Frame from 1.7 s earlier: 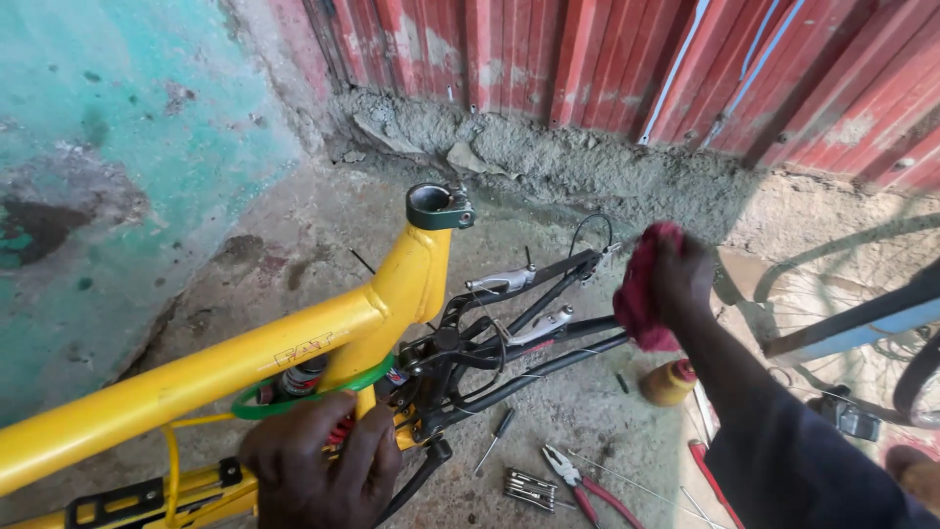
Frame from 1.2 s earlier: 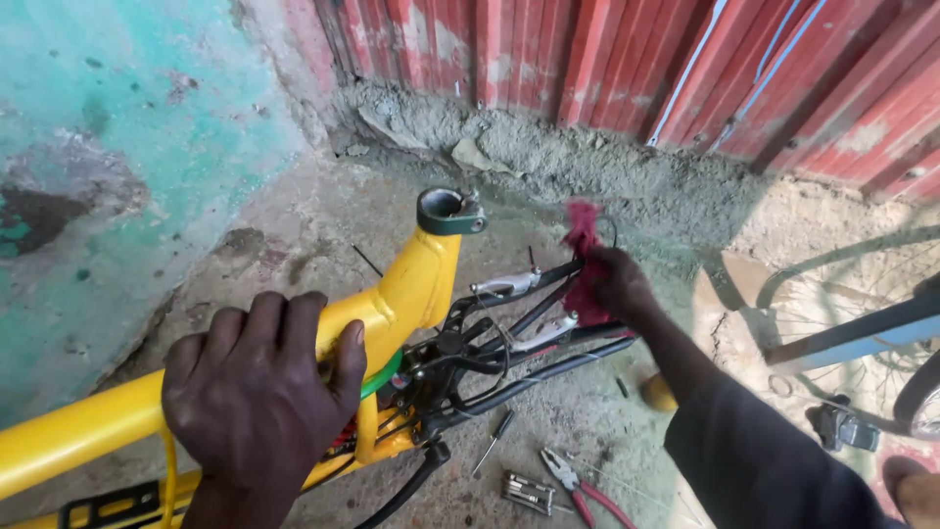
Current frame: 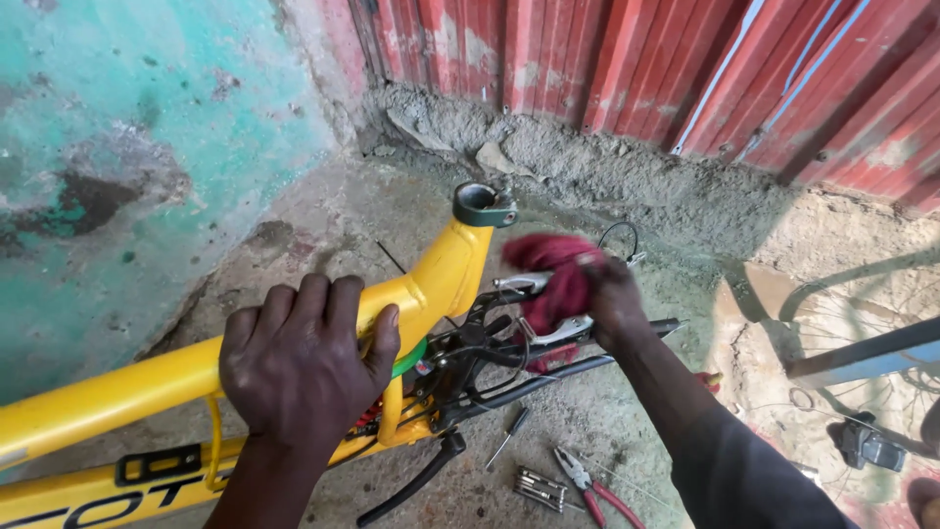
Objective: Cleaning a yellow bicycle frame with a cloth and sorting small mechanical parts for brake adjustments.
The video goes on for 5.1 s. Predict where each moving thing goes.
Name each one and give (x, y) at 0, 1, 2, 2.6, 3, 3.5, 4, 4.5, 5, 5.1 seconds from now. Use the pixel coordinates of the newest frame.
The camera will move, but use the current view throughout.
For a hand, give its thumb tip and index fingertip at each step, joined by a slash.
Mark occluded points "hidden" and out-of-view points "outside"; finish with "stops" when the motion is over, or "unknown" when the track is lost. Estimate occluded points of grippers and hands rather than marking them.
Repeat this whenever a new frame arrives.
red cloth: (552, 287) (524, 398) (614, 392) (601, 409) (600, 404) (483, 449) (522, 439) (546, 428) (606, 443) (606, 443)
left hand: (382, 297)/(342, 289) (390, 292)/(349, 291) (378, 284)/(338, 290) (381, 291)/(343, 293) (382, 291)/(345, 289) (382, 290)/(341, 290) (380, 288)/(340, 292) (398, 293)/(362, 278) (493, 408)/(480, 372) (527, 412)/(513, 401)
right hand: (570, 262)/(550, 246) (592, 370)/(571, 356) (626, 355)/(641, 347) (632, 366)/(634, 344) (631, 369)/(628, 353) (476, 419)/(471, 417) (478, 406)/(448, 378) (578, 419)/(576, 393) outside/(678, 512) outside

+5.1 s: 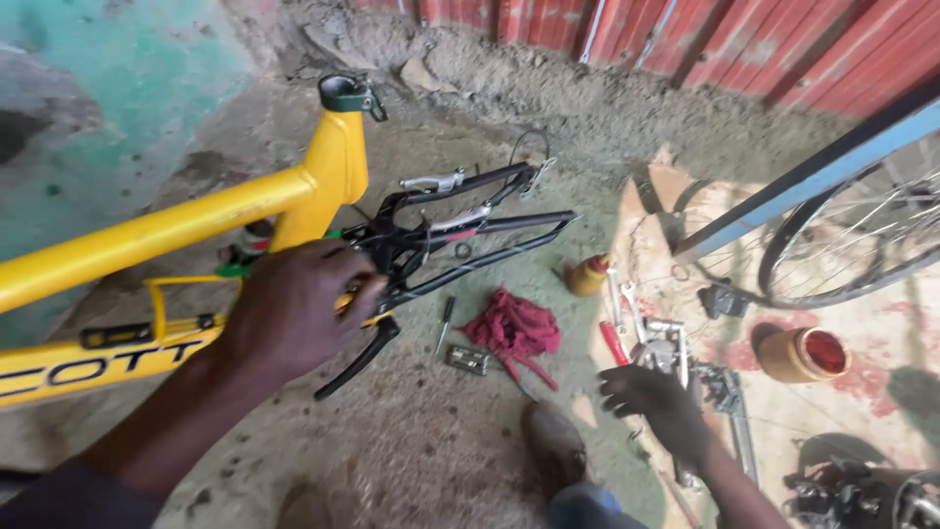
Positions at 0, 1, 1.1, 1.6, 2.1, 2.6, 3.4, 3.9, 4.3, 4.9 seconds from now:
black plastic container: (867, 500) (922, 518) (886, 473) (625, 288) (366, 444) (376, 440) (362, 464) (334, 522) outside (392, 464)
bunch of metal axles and bearing parts: hidden (879, 513) (849, 471) (645, 292) (387, 429) (395, 421) (389, 441) (349, 505) (375, 525) hidden
left hand: (379, 289)/(367, 283) outside outside/(776, 503) (369, 426)/(370, 413) (212, 491)/(209, 495) outside (261, 516)/(247, 492) (313, 475)/(347, 473) (326, 491)/(346, 481) (397, 420)/(390, 415)
right hand: (620, 389)/(611, 384) outside outside (717, 327)/(707, 324) (441, 417)/(452, 413) (413, 439)/(416, 415) (385, 489)/(384, 479) outside (408, 503)/(411, 475) (438, 469)/(437, 435)

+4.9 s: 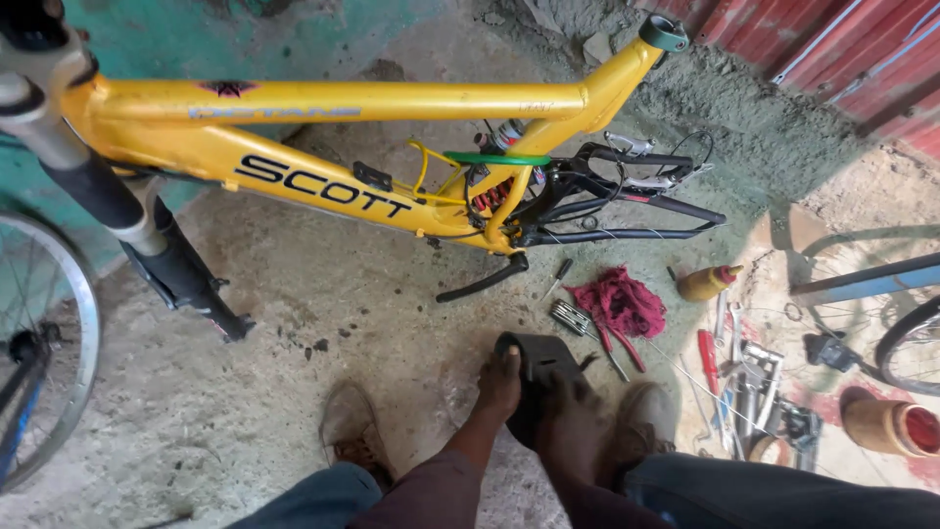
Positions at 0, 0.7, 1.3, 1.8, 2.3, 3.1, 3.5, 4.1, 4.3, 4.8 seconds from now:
black plastic container: (539, 382) (519, 390) (522, 405) (534, 403) (549, 372) (593, 377) (586, 355) (690, 332) (683, 334) (711, 292)
bunch of metal axles and bearing parts: hidden hidden (484, 448) (484, 412) (487, 402) (511, 407) stops
left hand: (514, 355)/(494, 350) (505, 372)/(504, 380) (488, 368)/(483, 373) (475, 390)/(480, 368) (458, 385)/(461, 370) (454, 368)/(458, 366) (468, 350)/(472, 351) (514, 345)/(516, 338) (523, 330)/(531, 323) (503, 330)/(511, 328)
right hand: (548, 409)/(555, 380) (546, 379)/(562, 386) (554, 382)/(568, 385) (566, 378)/(561, 377) (577, 367)/(583, 342) (626, 348)/(635, 357) (614, 328)/(623, 332) (690, 287)/(691, 286) (701, 298)/(711, 282) (580, 340)/(568, 328)

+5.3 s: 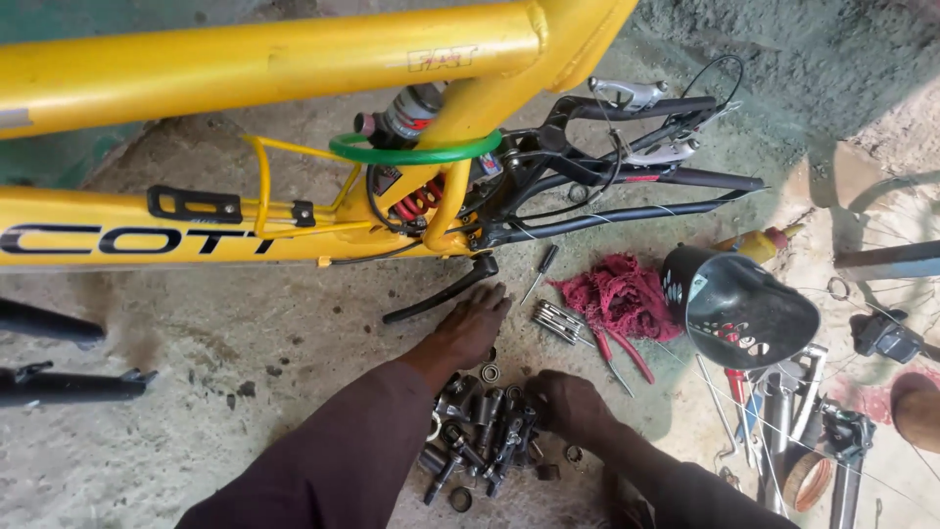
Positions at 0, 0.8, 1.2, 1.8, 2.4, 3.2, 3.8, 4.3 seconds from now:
left hand: (479, 344)/(504, 304) (460, 380)/(491, 373) (467, 369)/(486, 356) (499, 384)/(505, 377) (476, 371)/(489, 371) (492, 372)/(494, 365) (478, 342)/(478, 342) (428, 355)/(440, 350)
right hand: (531, 400)/(534, 396) (556, 386)/(546, 378) (552, 390)/(545, 382) (528, 396)/(531, 385) (540, 399)/(537, 400) (541, 389)/(542, 384) (545, 385)/(544, 375) (542, 390)/(539, 382)

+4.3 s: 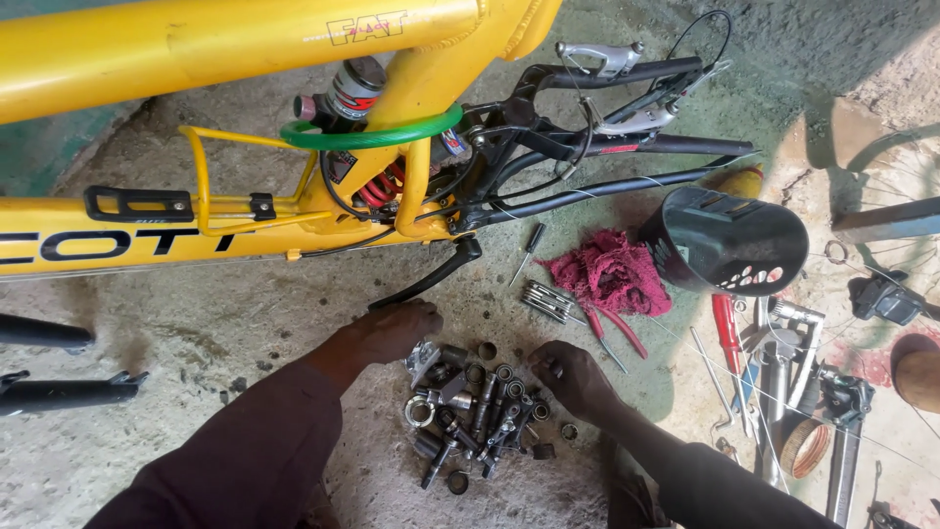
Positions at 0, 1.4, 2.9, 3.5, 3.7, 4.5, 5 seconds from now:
black plastic container: (727, 242) (727, 242) (727, 242) (719, 242) (704, 246) (712, 239) (717, 247)
bunch of metal axles and bearing parts: (473, 414) (473, 414) (491, 408) (534, 414) stops
small clear plastic bag of parts: (423, 357) (445, 309) (435, 308) stops
left hand: (418, 339)/(430, 333) (448, 319)/(448, 303) (469, 389)/(477, 383) (459, 408)/(482, 375) (450, 400)/(479, 373) (758, 201)/(715, 221) (443, 391)/(454, 361)
right hand: (533, 372)/(530, 363) (547, 322)/(542, 286) (520, 402)/(512, 398) (745, 280)/(766, 234) (737, 261)/(739, 230) (784, 218)/(742, 221) (557, 386)/(546, 335)

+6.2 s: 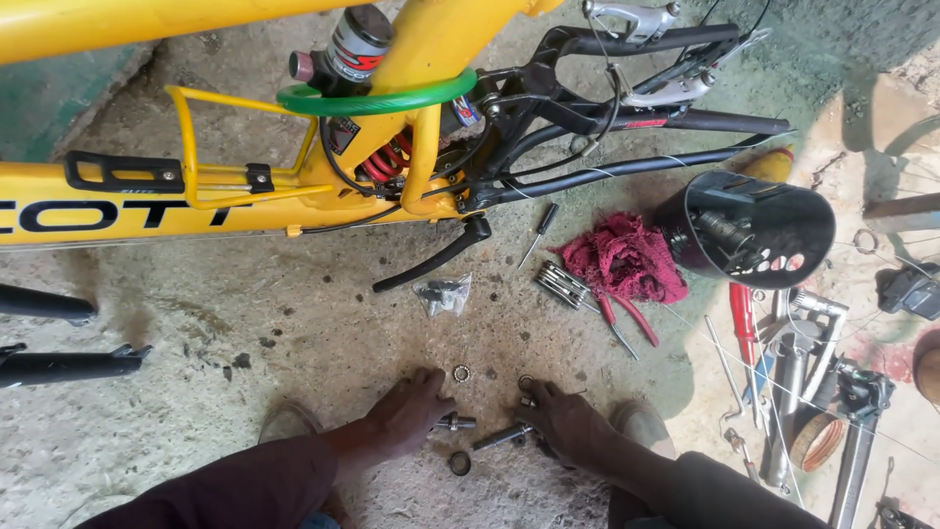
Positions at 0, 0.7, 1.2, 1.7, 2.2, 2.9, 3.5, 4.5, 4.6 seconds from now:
black plastic container: (749, 229) (749, 229) (789, 198) (762, 227) stops
bunch of metal axles and bearing parts: (482, 432) (638, 324) (786, 212) (739, 227) stops
handful of metal bearing rings: (587, 417) (587, 417) (587, 417) (564, 434) (551, 421) (547, 424) (630, 345) hidden hidden
left hand: (418, 419)/(451, 405) (583, 346)/(595, 328) (773, 223)/(740, 211) (456, 450)/(468, 431) (492, 456)/(508, 416) (541, 431)/(537, 411) (625, 340)/(622, 353) (509, 409)/(514, 403) (498, 409)/(499, 397)
right hand: (538, 425)/(513, 403) (667, 345)/(659, 325) (779, 231)/(791, 204) (582, 428)/(572, 406) (569, 468)/(556, 399) (551, 421)/(547, 415) (641, 333)/(630, 332) (729, 293)/(735, 291) (759, 264)/(771, 264)

